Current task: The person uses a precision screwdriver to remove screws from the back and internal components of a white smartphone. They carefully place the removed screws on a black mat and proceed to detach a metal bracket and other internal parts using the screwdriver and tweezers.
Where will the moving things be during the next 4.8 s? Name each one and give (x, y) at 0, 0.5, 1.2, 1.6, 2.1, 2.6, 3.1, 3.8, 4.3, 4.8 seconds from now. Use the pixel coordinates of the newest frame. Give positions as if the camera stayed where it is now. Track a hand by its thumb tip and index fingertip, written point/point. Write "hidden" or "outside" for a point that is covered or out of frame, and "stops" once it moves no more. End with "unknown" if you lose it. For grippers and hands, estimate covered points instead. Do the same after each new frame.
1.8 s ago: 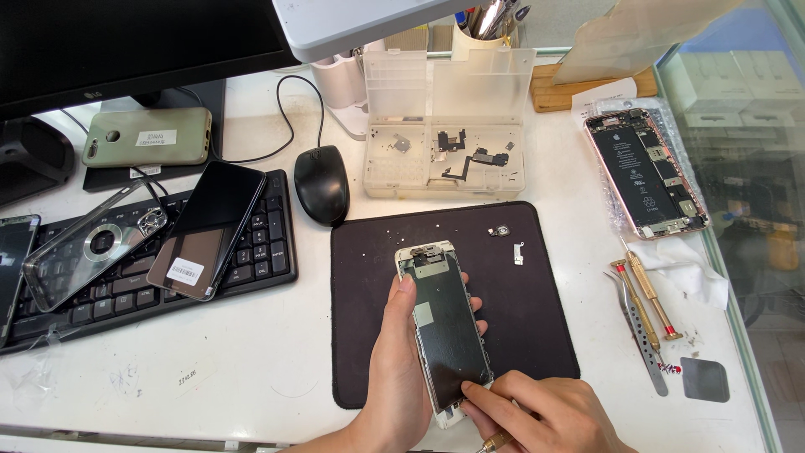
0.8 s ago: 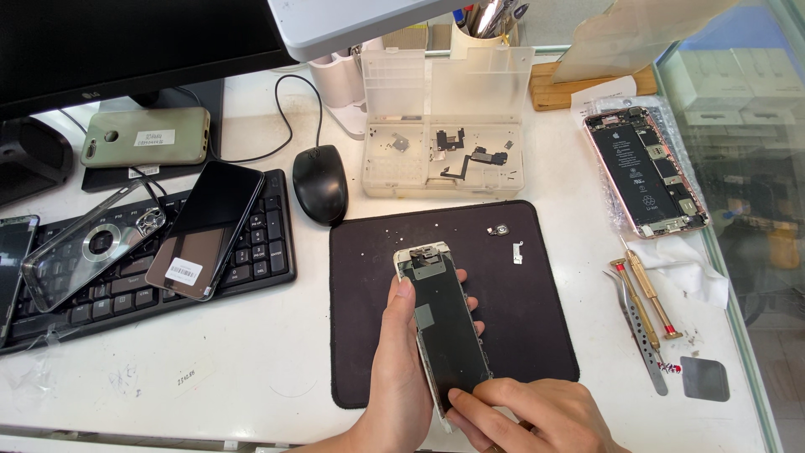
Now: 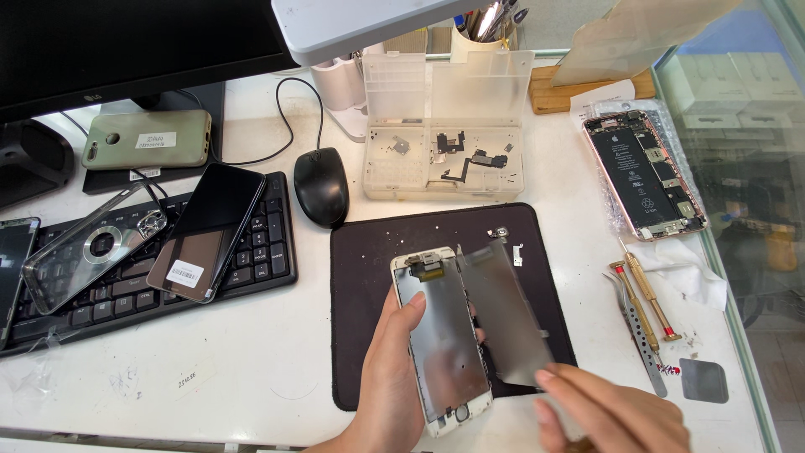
white smartphone screen assembly: (440, 340) (445, 413) (428, 379) (458, 370) (465, 386) (471, 384) (474, 382) (469, 387) (476, 372) (473, 375)
metal screen backing plate: (506, 313) (622, 300) (592, 281) stops
gold precision screwdriver: hidden (742, 384) (686, 404) (600, 334) (556, 356) (521, 373) (524, 369) (528, 364) (564, 351) (562, 342)
left hand: (417, 296)/(435, 273) (434, 374)/(450, 342) (452, 365)/(462, 321) (474, 411)/(471, 328) (472, 435)/(465, 355) (476, 433)/(468, 354) (477, 430)/(472, 347) (478, 426)/(475, 383) (484, 398)/(480, 365) (482, 404)/(480, 369)
right hand: (554, 406)/(560, 382) (699, 347)/(717, 343) (658, 393)/(667, 374) (605, 327)/(588, 321) (528, 368)/(556, 305) (510, 389)/(540, 362) (529, 395)/(527, 362) (532, 395)/(515, 326) (568, 367)/(569, 304) (559, 364)/(558, 300)

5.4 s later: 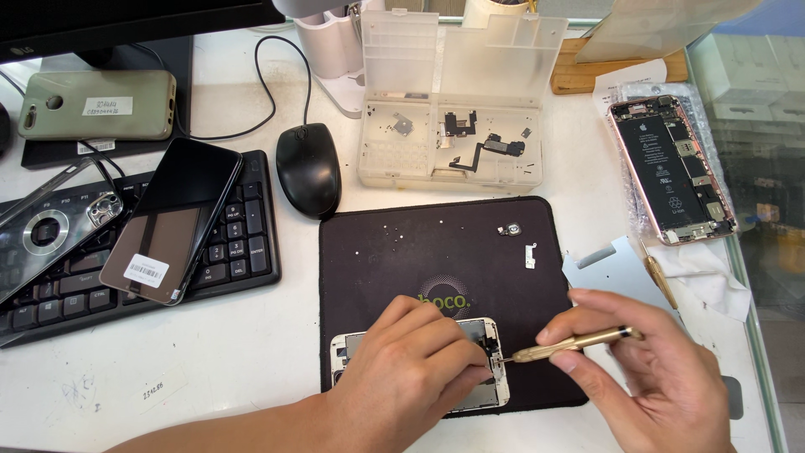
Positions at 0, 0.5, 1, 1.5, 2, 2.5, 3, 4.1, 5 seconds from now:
white smartphone screen assembly: (472, 384) (450, 383) (447, 382) (419, 367) (419, 367) (466, 353) (464, 359) (422, 365) (459, 378)
gold precision screwdriver: (570, 345) (558, 355) (513, 388) hidden hidden hidden (547, 375) (597, 324) (539, 399)
left hand: (486, 379)/(474, 367) (465, 360)/(452, 354) (463, 359)/(453, 350) (343, 233)/(337, 224) (358, 241)/(363, 209) (455, 396)/(478, 373) (458, 397)/(486, 374) (356, 228)/(344, 218) (456, 428)/(482, 325)
right hand: (571, 360)/(581, 292) (552, 374)/(561, 304) (502, 419)/(507, 386) (525, 416)/(507, 378) (526, 396)/(510, 360) (524, 435)/(506, 373) (544, 402)/(520, 331) (592, 328)/(628, 258) (535, 412)/(563, 370)

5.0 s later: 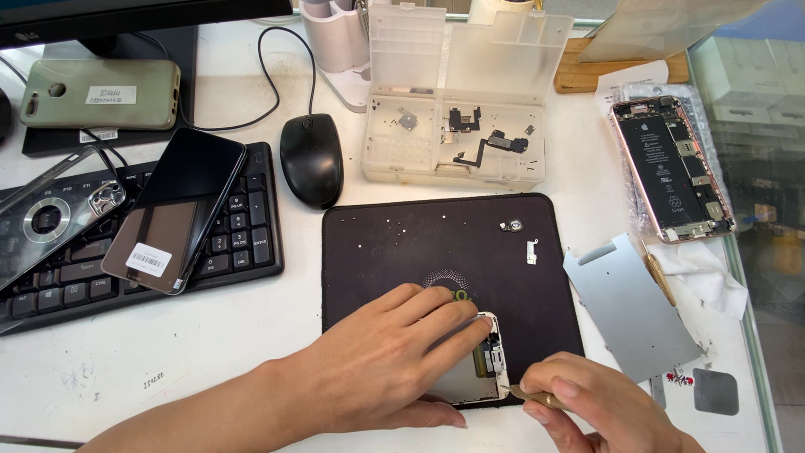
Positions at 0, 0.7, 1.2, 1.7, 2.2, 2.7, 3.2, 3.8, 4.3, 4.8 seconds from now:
white smartphone screen assembly: (459, 374) (458, 374) (456, 374) (456, 377) (455, 374) (446, 373) (422, 367) (422, 367) (422, 367) (435, 365)
gold precision screwdriver: (537, 396) (527, 376) (520, 381) (525, 379) (530, 377) (605, 374) (596, 341) (601, 332) (607, 331) (533, 381)
left hand: (455, 424)/(483, 322) (457, 429)/(485, 313) (460, 425)/(487, 312) (458, 427)/(489, 312) (461, 422)/(490, 312) (487, 414)/(487, 358) (448, 338)/(435, 334) (326, 244)/(348, 221) (322, 233)/(344, 210) (441, 417)/(415, 320)
right hand: (533, 410)/(561, 368) (520, 395)/(530, 340) (501, 395)/(542, 368) (508, 436)/(485, 388) (537, 393)/(512, 332) (597, 381)/(625, 298) (586, 343)/(612, 268) (596, 333)/(622, 268) (606, 339)/(635, 269) (503, 377)/(523, 350)

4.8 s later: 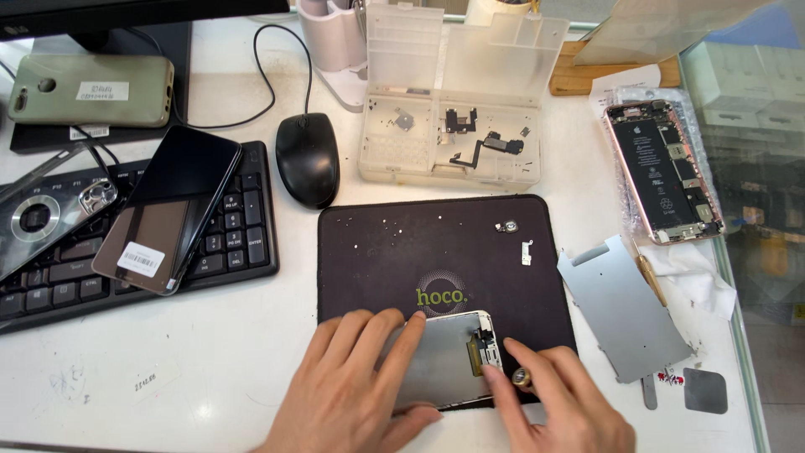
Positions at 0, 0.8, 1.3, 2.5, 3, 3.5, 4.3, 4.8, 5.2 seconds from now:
white smartphone screen assembly: (430, 365) (434, 375) stops
gold precision screwdriver: (526, 381) (524, 391) (513, 376) (528, 356) (526, 356) (503, 350) (534, 355) (520, 362) (520, 358)
left hand: (435, 418)/(410, 321) (469, 417)/(407, 348) (475, 413)/(406, 349) (476, 412)/(410, 349) (477, 419)/(409, 352) (477, 421)/(406, 353) (480, 421)/(414, 356) (482, 421)/(408, 362) (484, 430)/(460, 349)
right hand: (496, 377)/(517, 350) (498, 360)/(503, 339) (491, 351)/(498, 329) (505, 340)/(506, 321) (501, 340)/(501, 316) (477, 333)/(483, 313) (500, 338)/(505, 323) (490, 350)/(494, 324) (490, 354)/(487, 321)

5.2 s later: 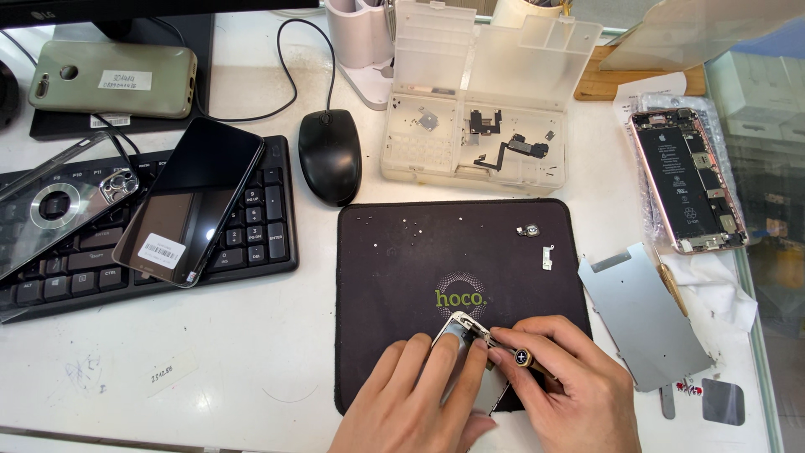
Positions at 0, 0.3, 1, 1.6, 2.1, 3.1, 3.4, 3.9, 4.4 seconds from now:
white smartphone screen assembly: (453, 384) (457, 385) (459, 386) (458, 389) (456, 388) (450, 391) (464, 395) stops
gold precision screwdriver: (531, 362) (532, 363) (530, 363) (508, 376) (511, 387) (523, 369) (524, 374) (526, 367) (515, 374)
left hand: (493, 433)/(471, 352) (489, 420)/(471, 349) (488, 418)/(477, 350) (486, 415)/(472, 352) (485, 415)/(479, 354) (474, 419)/(469, 361) (475, 412)/(458, 352) stops
right hand: (500, 357)/(498, 324) (503, 349)/(500, 330) (499, 351)/(496, 322) (513, 375)/(503, 341) (517, 383)/(505, 351) (505, 366)/(499, 339) (514, 383)/(508, 356) (498, 365)/(488, 333) (495, 371)/(493, 340)

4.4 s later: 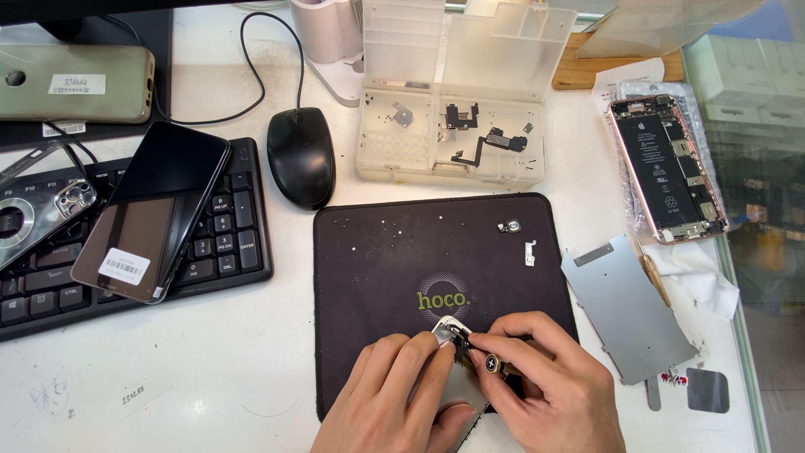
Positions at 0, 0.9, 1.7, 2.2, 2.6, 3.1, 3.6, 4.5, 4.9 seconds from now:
white smartphone screen assembly: (454, 394) (460, 394) (464, 407) (462, 417) stops
gold precision screwdriver: (502, 366) (516, 346) (506, 369) (499, 374) (494, 371) (503, 370) (512, 365) (503, 367) (504, 362)
left hand: (464, 410)/(440, 350) (468, 415)/(445, 350) (463, 419)/(433, 375) (448, 418)/(440, 381) (447, 415)/(435, 374) (447, 416)/(441, 368) (453, 420)/(448, 376) (455, 419)/(447, 375) (451, 415)/(441, 380)
right hand: (482, 364)/(478, 334) (484, 351)/(479, 337) (492, 375)/(477, 344) (478, 376)/(470, 351) (478, 371)/(476, 350) (480, 370)/(470, 345) (484, 362)/(475, 350) (487, 371)/(476, 348) (492, 364)/(483, 344)

